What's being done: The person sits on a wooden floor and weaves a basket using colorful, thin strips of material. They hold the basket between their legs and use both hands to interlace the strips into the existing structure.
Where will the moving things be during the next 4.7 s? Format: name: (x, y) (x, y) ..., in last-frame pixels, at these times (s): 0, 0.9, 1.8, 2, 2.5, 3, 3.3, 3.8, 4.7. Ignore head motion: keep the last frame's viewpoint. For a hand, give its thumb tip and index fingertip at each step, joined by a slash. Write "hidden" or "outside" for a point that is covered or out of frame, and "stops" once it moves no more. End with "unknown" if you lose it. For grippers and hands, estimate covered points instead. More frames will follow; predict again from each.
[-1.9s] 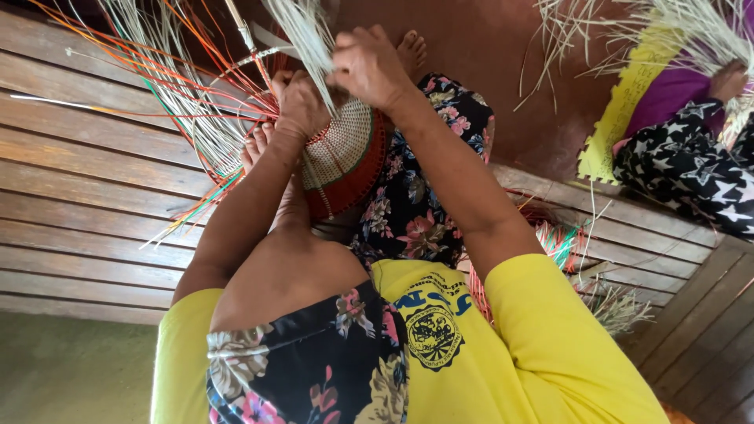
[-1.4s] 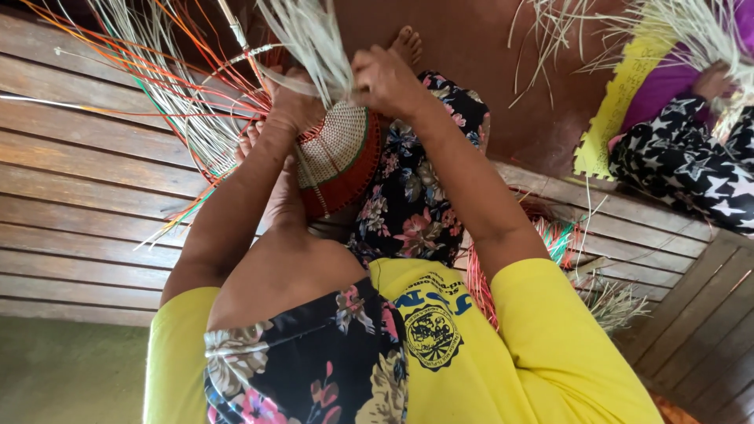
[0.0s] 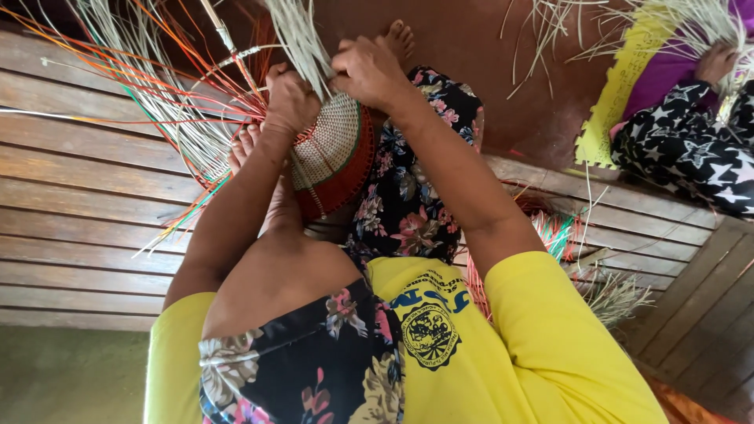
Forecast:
bunch of pale weaving strips: (303, 45) (313, 42) (309, 33) (320, 32) (305, 37) (320, 36) (311, 37) (310, 39) (304, 41)
left hand: (327, 94)/(305, 113) (323, 90)/(318, 104) (318, 82)/(320, 84) (327, 89)/(329, 97) (334, 83)/(329, 81) (325, 90)/(326, 99) (307, 89)/(304, 106) (310, 91)/(302, 103) (303, 87)/(300, 94)
right hand: (328, 82)/(345, 85) (327, 78)/(335, 77) (336, 84)/(356, 84) (342, 75)/(343, 75) (337, 75)/(343, 76) (344, 82)/(350, 80) (345, 81)/(349, 84) (341, 69)/(351, 76) (339, 80)/(342, 82)

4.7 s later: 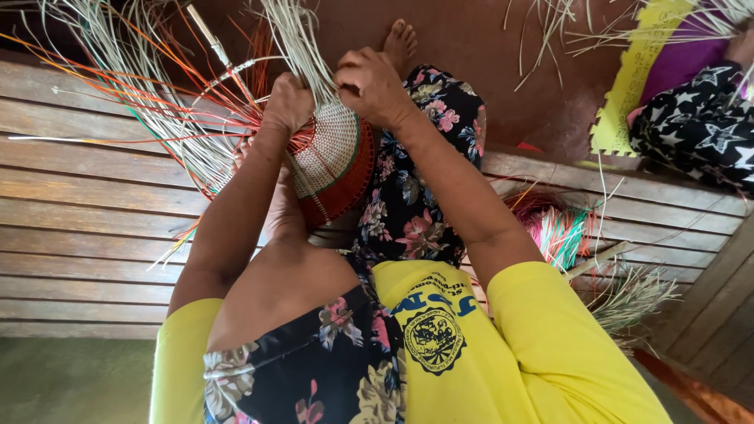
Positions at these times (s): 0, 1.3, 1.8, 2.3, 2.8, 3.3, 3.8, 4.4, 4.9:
red and cream woven basket: (325, 153) (325, 157) (330, 157) (320, 156) (324, 150) (323, 147) (325, 162) (309, 134) (330, 149)
bunch of pale weaving strips: (302, 49) (310, 49) (291, 38) (339, 55) (290, 45) (320, 79) (288, 53) (299, 51) (274, 27)
left hand: (304, 94)/(302, 101) (304, 99)/(309, 107) (323, 88)/(324, 74) (262, 22)/(260, 32) (310, 8)/(291, 31) (320, 57)/(301, 50) (357, 111)/(364, 91) (355, 137)/(374, 132) (349, 75)/(336, 71)
right hand: (337, 87)/(340, 88) (336, 68)/(341, 74) (303, 111)/(314, 106) (435, 107)/(396, 157) (464, 198)/(465, 213) (345, 70)/(340, 72) (356, 32)/(357, 23) (327, 58)/(332, 67) (349, 61)/(353, 75)

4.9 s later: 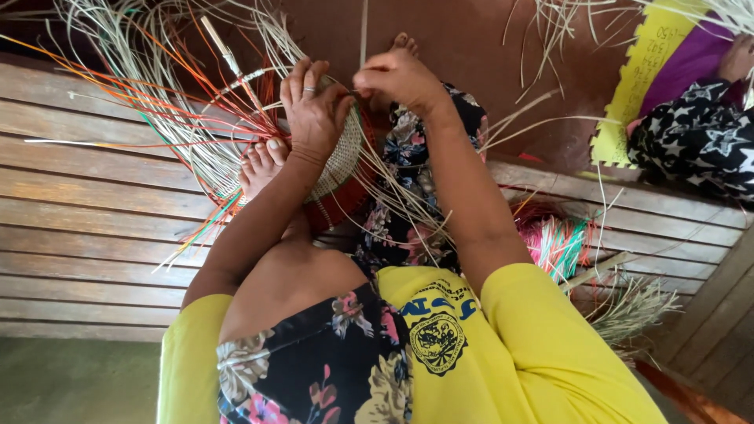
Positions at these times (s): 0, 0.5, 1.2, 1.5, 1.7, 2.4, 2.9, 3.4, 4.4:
bunch of pale weaving strips: (283, 49) (270, 38) (279, 44) (257, 40) (272, 51) (263, 50) (277, 54) (308, 86) (296, 80)
left hand: (354, 95)/(342, 91) (336, 85)/(316, 83) (339, 93)/(326, 66) (323, 79)/(307, 77) (345, 97)/(334, 90) (322, 89)/(311, 79) (335, 92)/(330, 89) (311, 64)/(313, 76) (300, 132)/(295, 135)
right hand: (354, 82)/(358, 95) (334, 78)/(349, 87) (301, 71)/(300, 83) (331, 77)/(339, 77) (411, 11)/(406, 18) (347, 60)/(348, 63) (318, 56)/(319, 77) (387, 15)/(384, 5) (315, 118)/(322, 81)

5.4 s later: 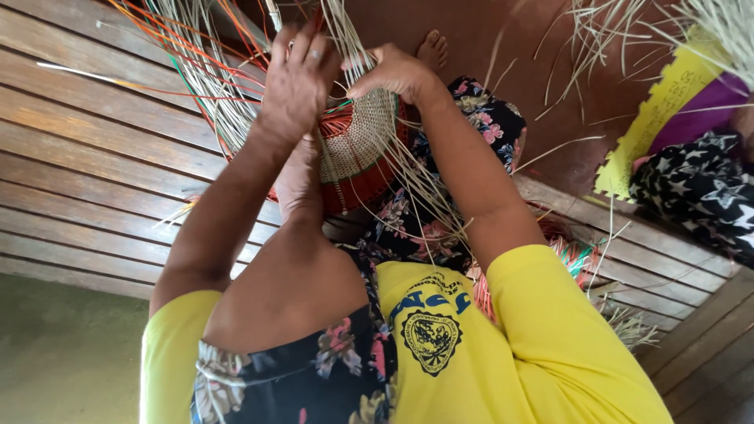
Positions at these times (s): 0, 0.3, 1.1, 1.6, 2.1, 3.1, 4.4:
bunch of pale weaving strips: (346, 41) (351, 45) (344, 39) (372, 50) (331, 23) (328, 13) (324, 28)
left hand: (330, 77)/(336, 55) (329, 110)/(337, 99) (246, 164)/(257, 160) (316, 70)/(322, 49) (338, 86)/(334, 85) (339, 72)/(325, 82) (328, 78)/(330, 80)
right hand: (350, 97)/(341, 72) (354, 94)/(373, 51) (389, 85)/(388, 62) (361, 34)/(372, 42) (344, 83)/(355, 81) (355, 74)/(364, 76) (355, 91)/(365, 86)

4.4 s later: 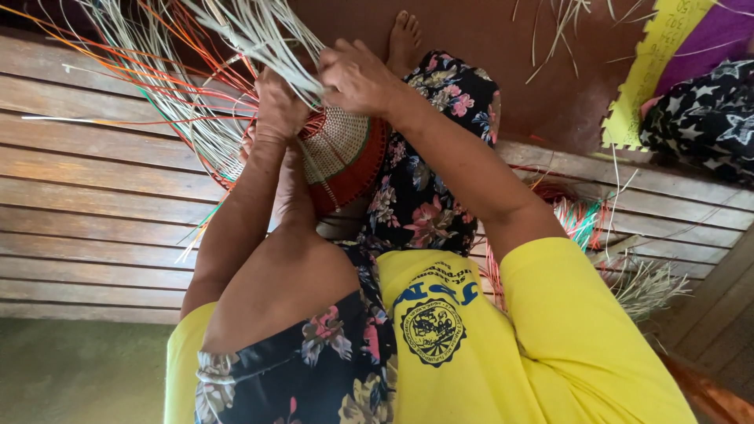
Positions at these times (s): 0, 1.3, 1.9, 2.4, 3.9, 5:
bunch of pale weaving strips: (280, 45) (289, 40) (287, 40) (281, 31) (304, 35) (306, 35)
left hand: (297, 92)/(299, 93) (301, 93)/(305, 100) (320, 77)/(302, 80) (333, 79)/(310, 85) (315, 79)/(317, 89) (316, 84)/(315, 101)
right hand: (322, 101)/(331, 94) (329, 94)/(335, 87) (320, 86)/(340, 86) (314, 71)/(330, 69) (328, 80)/(341, 73) (336, 81)/(344, 73)

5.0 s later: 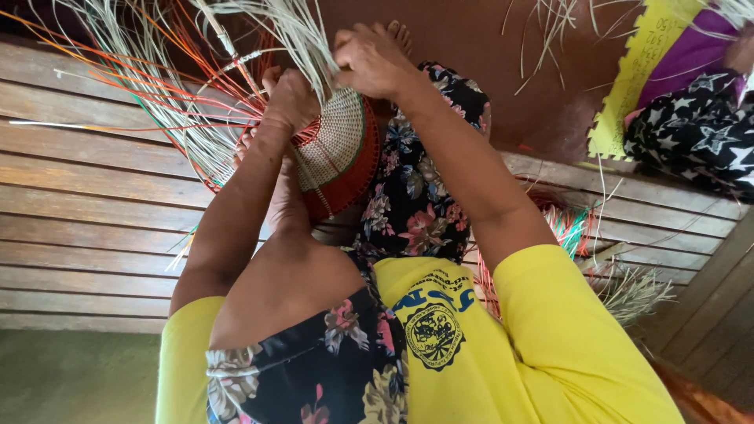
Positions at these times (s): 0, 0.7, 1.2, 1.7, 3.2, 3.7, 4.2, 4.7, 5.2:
left hand: (312, 89)/(311, 106) (304, 90)/(312, 102) (314, 84)/(318, 87) (317, 89)/(314, 95) (307, 90)/(312, 94) (319, 81)/(323, 89) (311, 94)/(315, 98) (305, 89)/(315, 92) (313, 84)/(312, 92)
right hand: (333, 86)/(340, 79) (327, 84)/(335, 81) (328, 85)/(342, 80) (322, 74)/(329, 67) (331, 86)/(337, 76) (327, 70)/(333, 66) (321, 64)/(328, 64) (339, 81)/(343, 70) (334, 73)/(336, 70)

